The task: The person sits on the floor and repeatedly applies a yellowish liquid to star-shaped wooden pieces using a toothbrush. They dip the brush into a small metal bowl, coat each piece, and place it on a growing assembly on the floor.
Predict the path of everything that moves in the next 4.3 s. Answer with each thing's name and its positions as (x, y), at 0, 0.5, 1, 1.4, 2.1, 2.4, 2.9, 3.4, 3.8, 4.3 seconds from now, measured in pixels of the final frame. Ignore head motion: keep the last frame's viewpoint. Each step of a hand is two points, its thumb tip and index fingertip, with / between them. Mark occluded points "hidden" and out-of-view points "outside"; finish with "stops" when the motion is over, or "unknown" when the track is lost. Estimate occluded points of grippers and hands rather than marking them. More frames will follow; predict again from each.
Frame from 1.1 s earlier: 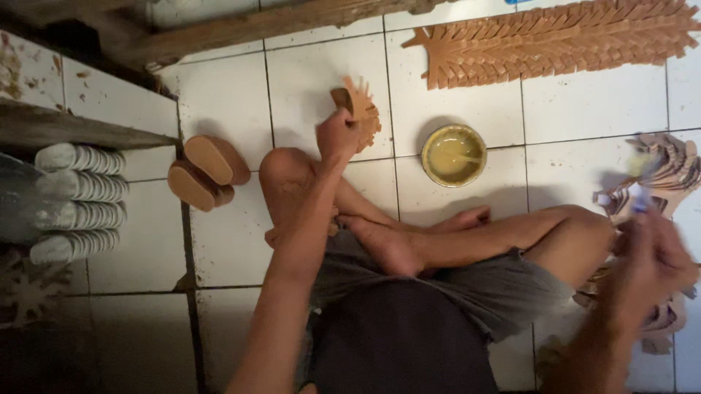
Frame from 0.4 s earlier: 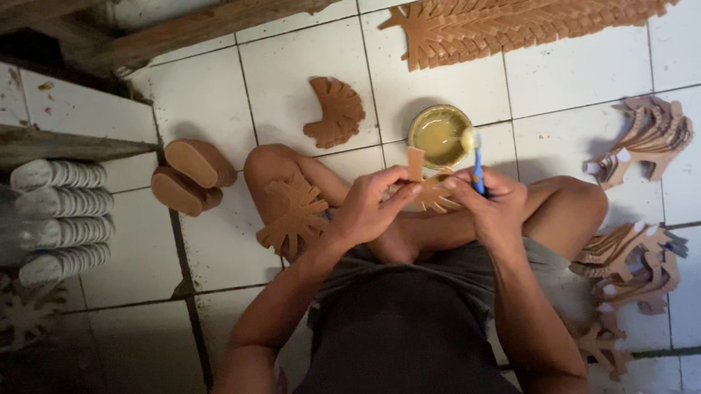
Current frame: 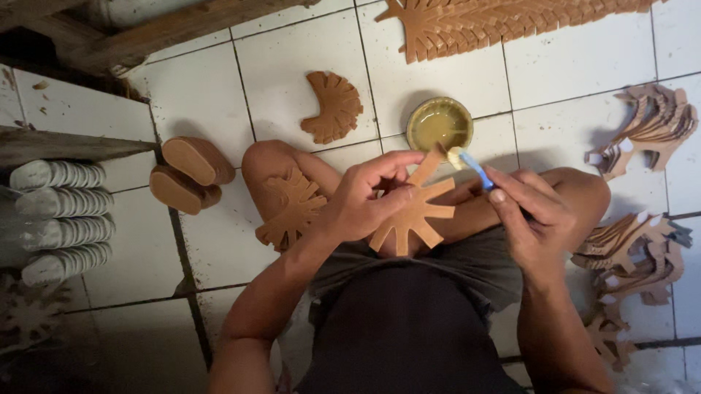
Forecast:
tan star-shaped cutout piece: (412, 208) (411, 209) (421, 199) (423, 201) (416, 198) (415, 207) (418, 195) (415, 197) (406, 191) (410, 192)
blue toothbrush: (480, 174) (486, 172) (513, 165) (484, 169) (512, 169) (472, 172) (492, 180) (498, 184) (560, 153) (483, 173)
left hand: (410, 193)/(422, 159) (410, 195)/(425, 159) (415, 194)/(424, 170) (420, 197)/(432, 165) (417, 197)/(431, 175) (416, 208)/(432, 185) (422, 194)/(436, 168) (421, 196)/(435, 169) (412, 192)/(424, 167) (420, 187)/(430, 156)
right hand: (494, 190)/(492, 169) (500, 189)/(498, 168) (524, 181)/(522, 165) (500, 187)/(502, 166) (525, 188)/(526, 171) (496, 185)/(496, 167) (507, 195)/(510, 176) (514, 197)/(518, 178) (567, 180)/(561, 166) (499, 190)/(501, 171)

